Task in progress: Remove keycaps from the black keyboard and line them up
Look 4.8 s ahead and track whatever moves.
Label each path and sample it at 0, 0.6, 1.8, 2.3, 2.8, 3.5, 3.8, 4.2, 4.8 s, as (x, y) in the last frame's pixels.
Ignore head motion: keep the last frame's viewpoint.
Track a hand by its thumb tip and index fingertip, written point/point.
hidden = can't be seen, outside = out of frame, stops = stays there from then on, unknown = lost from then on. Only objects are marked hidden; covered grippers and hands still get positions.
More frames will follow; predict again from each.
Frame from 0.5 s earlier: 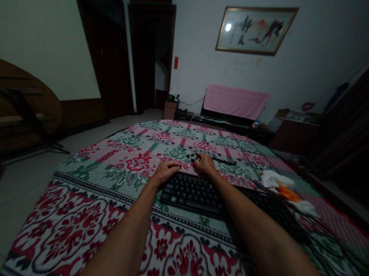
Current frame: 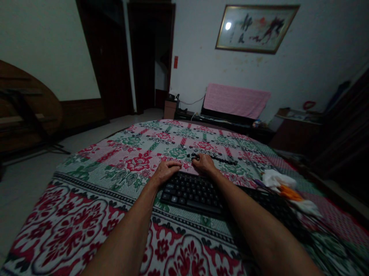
small black prying tool: (198, 157) (197, 155) (198, 153) (214, 150) (197, 163) (186, 170) (185, 169) (188, 167) (192, 164)
right hand: (194, 160)/(196, 159) (193, 157)/(194, 154) (194, 155)/(195, 152) (209, 150)/(204, 154) (190, 167)/(189, 167) (183, 174)/(179, 175) (182, 173)/(179, 174) (184, 172)/(179, 172) (187, 169)/(185, 170)

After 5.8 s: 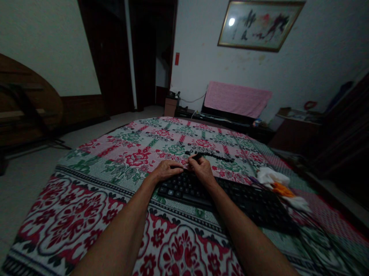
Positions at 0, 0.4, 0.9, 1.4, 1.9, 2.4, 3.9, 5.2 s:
small black prying tool: (197, 157) (192, 164) (189, 166) (189, 166) (198, 154) (197, 153) (196, 161) (189, 166)
black keycap: hidden (185, 165) (183, 164) (183, 165) (193, 155) stops
left hand: (182, 171)/(185, 168) (182, 167)/(184, 163) stops
right hand: (190, 159)/(189, 160) (186, 166)/(185, 164) (185, 168)/(182, 162) (185, 168)/(184, 164) (196, 156)/(194, 154) (195, 155)/(195, 153) (190, 168)/(186, 166) (184, 171)/(183, 172)

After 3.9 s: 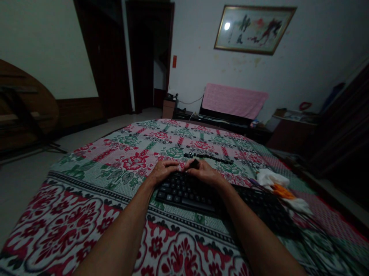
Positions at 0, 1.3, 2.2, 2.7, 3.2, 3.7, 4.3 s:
small black prying tool: (194, 164) (187, 169) (188, 167) (193, 163) (191, 164) (196, 160) (193, 168)
left hand: (178, 168)/(179, 164) (180, 169)/(180, 165) (180, 169)/(182, 167) (179, 174)/(183, 169) (181, 174)/(184, 172) (182, 176)/(184, 173) (180, 173)/(183, 171)
right hand: (189, 171)/(185, 169) (182, 174)/(182, 175) (182, 170)/(183, 176) (186, 165)/(184, 169) (185, 168)/(185, 173) (189, 163)/(188, 168) (188, 174)/(185, 171)

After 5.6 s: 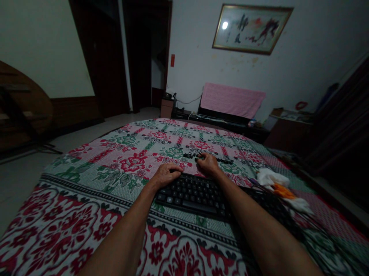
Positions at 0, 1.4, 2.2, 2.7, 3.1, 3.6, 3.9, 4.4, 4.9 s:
small black prying tool: (201, 156) (208, 150) (202, 165) (196, 169) (194, 170) (193, 170) (196, 167) stops
right hand: (199, 160)/(199, 156) (205, 151)/(202, 154) (197, 169)/(195, 168) (194, 174)/(190, 175) (192, 174)/(188, 175) (191, 175)/(188, 176) (193, 171)/(190, 172) stops

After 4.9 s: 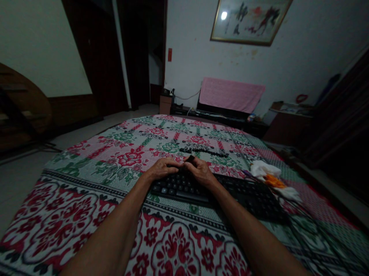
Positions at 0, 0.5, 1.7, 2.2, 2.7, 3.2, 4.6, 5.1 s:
small black prying tool: (190, 159) (191, 159) (198, 158) (191, 164) (189, 167) (199, 150) (197, 150) (205, 144)
black keycap: hidden hidden (184, 169) (183, 168) (182, 168) (195, 153) stops
right hand: (186, 163)/(184, 163) (187, 163)/(185, 162) (191, 160)/(191, 160) (188, 167)/(184, 164) (185, 170)/(184, 170) (197, 152)/(198, 152) (195, 153)/(194, 151) (205, 145)/(200, 149)

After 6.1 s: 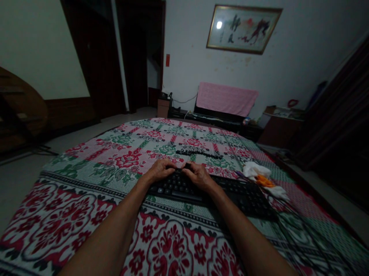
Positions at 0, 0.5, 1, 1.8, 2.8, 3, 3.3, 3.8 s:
small black prying tool: (187, 166) (189, 163) (192, 161) (201, 158) (190, 169) (195, 161) (200, 156) (201, 160)
black keycap: hidden hidden hidden (186, 171) (184, 169) (190, 162) (197, 159) (196, 162)
left hand: (172, 170)/(177, 169) (173, 170)/(177, 168) (174, 172)/(179, 169) (182, 173)/(182, 173) (180, 169)/(184, 169) (178, 168)/(180, 165) (177, 169)/(180, 168) (175, 166)/(178, 165)
right hand: (185, 169)/(181, 170) (186, 167)/(183, 167) (189, 164)/(186, 163) (198, 160)/(194, 159) (187, 171)/(185, 170) (193, 163)/(191, 160) (200, 158)/(199, 158) (200, 163)/(197, 160)

